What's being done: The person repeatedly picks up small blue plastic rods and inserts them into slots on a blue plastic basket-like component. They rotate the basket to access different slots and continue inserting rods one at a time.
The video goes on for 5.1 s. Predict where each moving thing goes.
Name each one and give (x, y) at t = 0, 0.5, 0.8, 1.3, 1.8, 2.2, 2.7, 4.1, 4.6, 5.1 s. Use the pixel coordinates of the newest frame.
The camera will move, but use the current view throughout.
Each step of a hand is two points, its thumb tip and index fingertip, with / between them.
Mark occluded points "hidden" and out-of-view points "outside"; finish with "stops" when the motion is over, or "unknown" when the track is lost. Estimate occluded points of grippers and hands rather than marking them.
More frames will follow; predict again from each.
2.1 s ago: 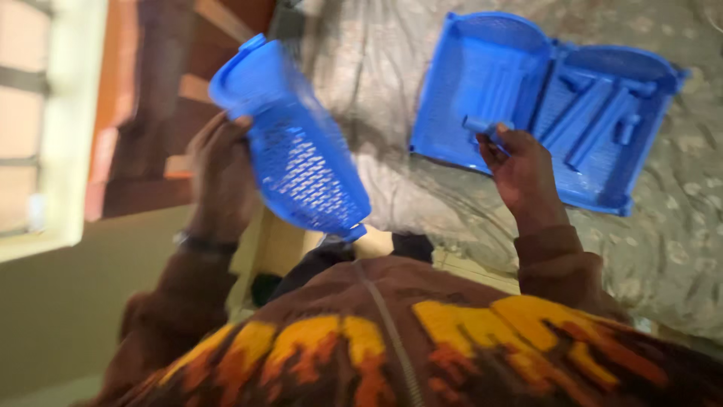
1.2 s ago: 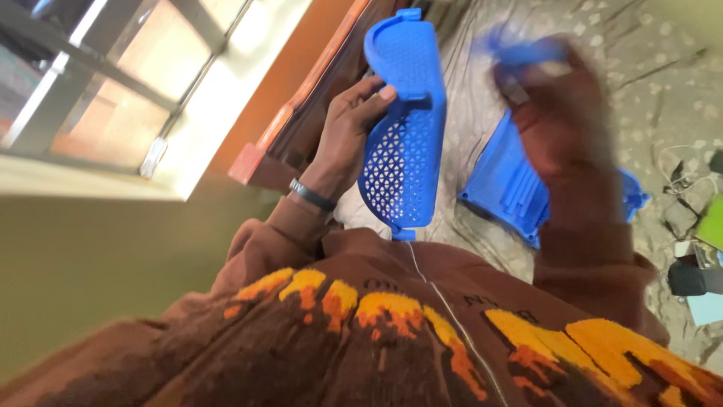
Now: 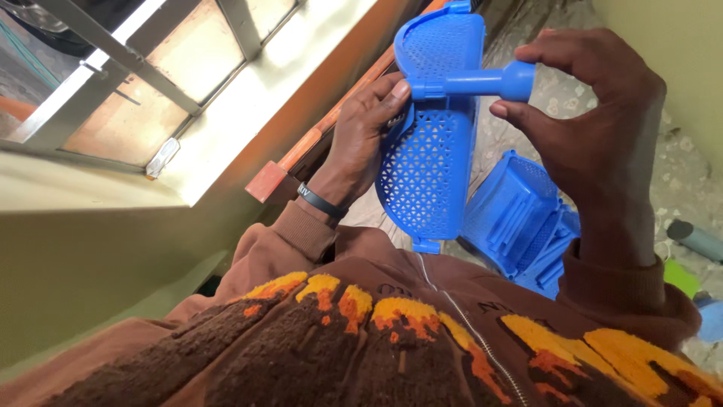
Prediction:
short blue rod with flared foot: (491, 83) (489, 87) (491, 92) (492, 97) (486, 103) (486, 111) (482, 112) (487, 127) (487, 131) (480, 122)
left hand: (402, 83)/(426, 80) (404, 80)/(429, 76) (408, 82)/(434, 78) (414, 88)/(437, 79) (414, 90)/(438, 84) (417, 94)/(437, 75) (430, 109)/(432, 73) (436, 116)/(443, 86) (439, 121)/(445, 94) (435, 113)/(443, 82)
right hand: (501, 116)/(530, 67) (499, 120)/(522, 72) (494, 123)/(518, 76) (498, 128)/(529, 62) (499, 146)/(524, 77) (495, 162)/(524, 86) (502, 133)/(508, 99) (481, 136)/(511, 105) (486, 140)/(506, 114) (495, 137)/(509, 103)

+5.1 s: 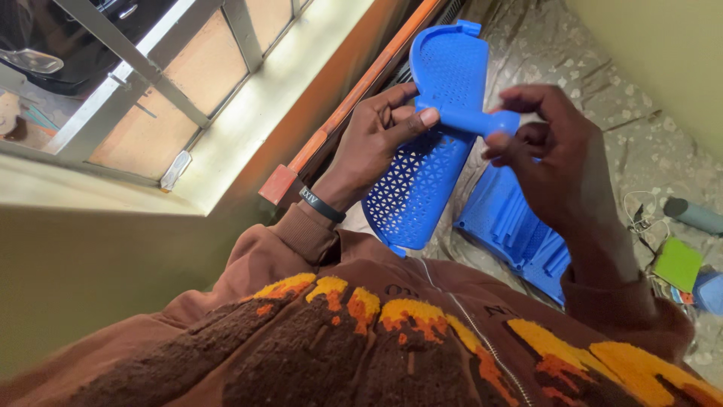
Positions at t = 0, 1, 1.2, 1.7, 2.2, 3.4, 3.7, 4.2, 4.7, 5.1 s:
blue perforated plastic basket: (430, 141) (436, 138) (434, 141) (434, 142) (426, 139) (421, 132) (434, 134) (423, 158) (410, 172) (426, 173)
short blue rod with flared foot: (479, 122) (479, 124) (474, 124) (474, 123) (438, 108) (457, 109) (461, 92) (453, 111) (446, 125) (450, 134)
left hand: (434, 116)/(439, 85) (422, 106)/(439, 85) (420, 102)/(437, 84) (420, 100)/(440, 86) (384, 88)/(404, 84) (401, 86)/(421, 73) (422, 80)/(438, 69) (450, 148)/(434, 85) (441, 161)/(444, 68) (454, 185)/(473, 80)
right hand: (494, 136)/(506, 103) (480, 143)/(502, 122) (472, 148)/(502, 112) (466, 161)/(504, 101) (436, 132)/(462, 91) (438, 121)/(475, 109) (498, 74)/(488, 77) (481, 85)/(473, 97) (436, 160)/(448, 116) (489, 138)/(485, 133)

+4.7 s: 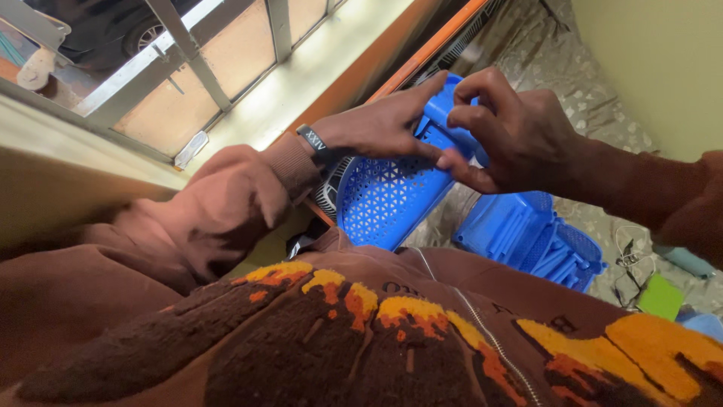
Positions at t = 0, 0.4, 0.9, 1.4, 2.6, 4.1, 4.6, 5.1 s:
blue perforated plastic basket: (412, 172) (428, 172) (446, 154) (429, 179) (449, 168) (458, 152) (457, 155) (520, 139)
short blue rod with flared foot: (454, 124) (457, 133) (488, 137) (478, 146) (511, 144) (532, 95) (541, 96) hidden
left hand: (444, 164)/(456, 74) (454, 187)/(484, 86) (465, 179)/(486, 107) (458, 176)/(484, 102) (482, 167)/(485, 121) (499, 104)/(506, 41) (464, 92)/(479, 53) (488, 99)/(495, 68)
right hand: (440, 159)/(457, 116) (495, 142)/(491, 133) (531, 127)/(548, 83) (449, 203)/(462, 119) (578, 122)/(583, 82) (461, 166)/(510, 125) (474, 151)/(491, 132) (489, 149)/(492, 143)

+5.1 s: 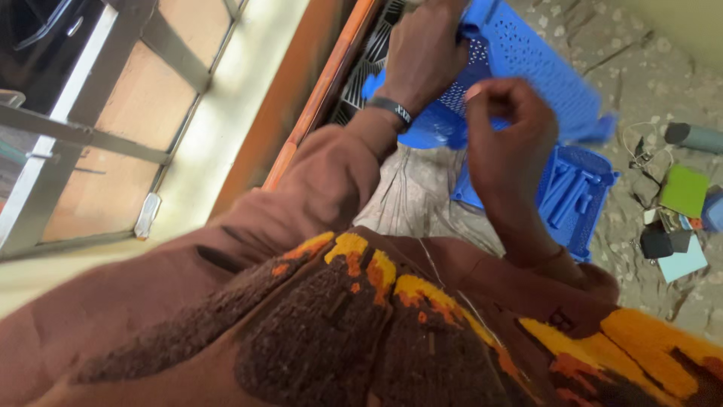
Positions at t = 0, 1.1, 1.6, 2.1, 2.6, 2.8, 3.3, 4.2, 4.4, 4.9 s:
blue perforated plastic basket: (508, 79) (472, 142) (469, 141) (447, 147) (439, 158) (440, 161) (445, 166) (445, 145) (436, 142) (438, 134)
short blue rod with flared foot: hidden (400, 59) (391, 76) (375, 88) (392, 112) (395, 114) (382, 91) (393, 88) (395, 90) (383, 81)
left hand: (464, 42)/(464, 3) (393, 99)/(368, 55) (354, 74)/(378, 121) (394, 115)/(355, 68) (376, 117)/(367, 117) (389, 119)/(373, 116) (368, 94)/(379, 4) (344, 90)/(357, 63) (336, 86)/(360, 71) (373, 103)/(324, 52)
right hand: (475, 101)/(477, 93) (445, 99)/(438, 85) (436, 108)/(426, 96) (426, 122)/(417, 109) (416, 148)/(406, 129) (417, 146)/(404, 128) (401, 134)/(401, 115) (405, 128)/(401, 115) (400, 130)/(404, 118) (400, 111)/(392, 90)

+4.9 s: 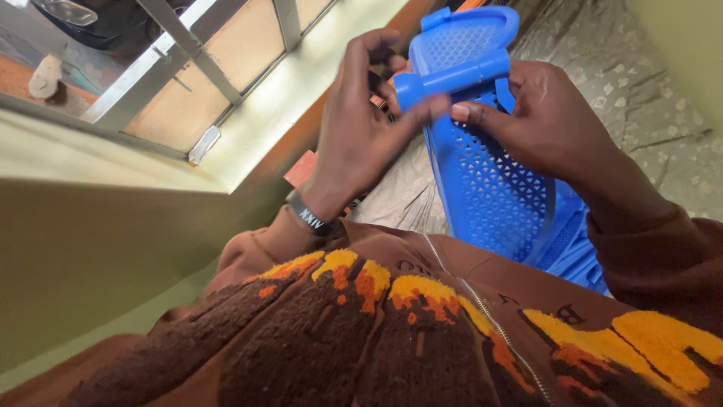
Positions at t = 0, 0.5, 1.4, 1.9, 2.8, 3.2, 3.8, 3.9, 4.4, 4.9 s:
blue perforated plastic basket: (486, 141) (482, 134) (480, 132) (476, 134) (463, 143) (457, 128) (486, 130) (486, 138) (467, 121) (500, 83)
short blue rod with flared foot: (447, 80) (439, 92) (441, 98) (454, 105) (454, 113) (443, 135) (544, 127) (583, 135) (601, 74) (628, 36)
left hand: (434, 98)/(399, 44) (409, 129)/(405, 76) (414, 105)/(403, 114) (427, 148)/(426, 86) (433, 130)/(433, 115) (424, 185)/(438, 105) (413, 105)/(391, 26) (406, 104)/(375, 14) (391, 70)/(385, 64) (445, 78)/(462, 79)
right hand: (455, 113)/(450, 94) (447, 121)/(455, 106) (448, 127)/(458, 108) (456, 133)/(455, 112) (457, 146)/(450, 126) (454, 159)/(444, 132) (549, 160)/(546, 113) (599, 162)/(566, 111) (646, 94)/(630, 96) (445, 132)/(461, 102)

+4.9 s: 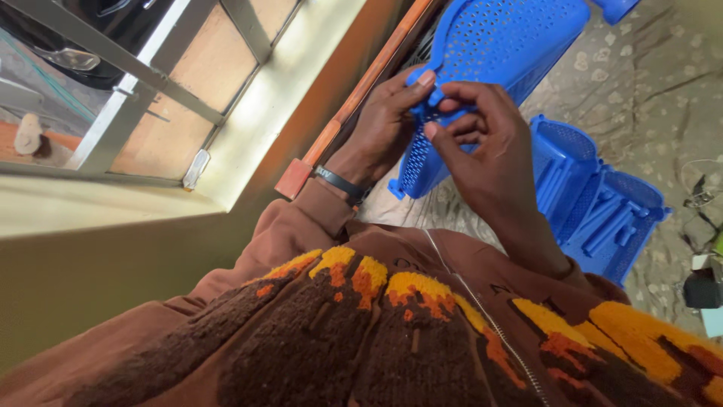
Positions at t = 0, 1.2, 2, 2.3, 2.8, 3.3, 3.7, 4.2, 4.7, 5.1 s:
blue perforated plastic basket: (486, 74) (564, 119) (722, 142) outside (692, 109) (680, 104) (681, 93) (604, 71) (522, 71) (527, 81)
short blue rod with flared foot: (616, 7) hidden outside outside outside outside outside outside outside outside
short blue rod with flared foot: hidden (633, 191) (633, 191) (633, 191) (647, 186) (661, 178) (634, 138) (603, 114) (560, 87) (570, 99)
left hand: (427, 76)/(446, 74) (562, 144)/(560, 136) outside outside (708, 113)/(678, 114) (687, 82)/(666, 96) (670, 76)/(660, 76) (566, 40)/(586, 68) (493, 54)/(523, 64) (502, 71)/(531, 81)
right hand: (432, 132)/(445, 100) (585, 215)/(587, 214) (644, 245)/(634, 249) (641, 216)/(647, 211) (661, 180)/(659, 181) (681, 185)/(691, 187) (679, 141)/(668, 138) (631, 125)/(663, 120) (589, 108)/(614, 68) (599, 120)/(627, 92)

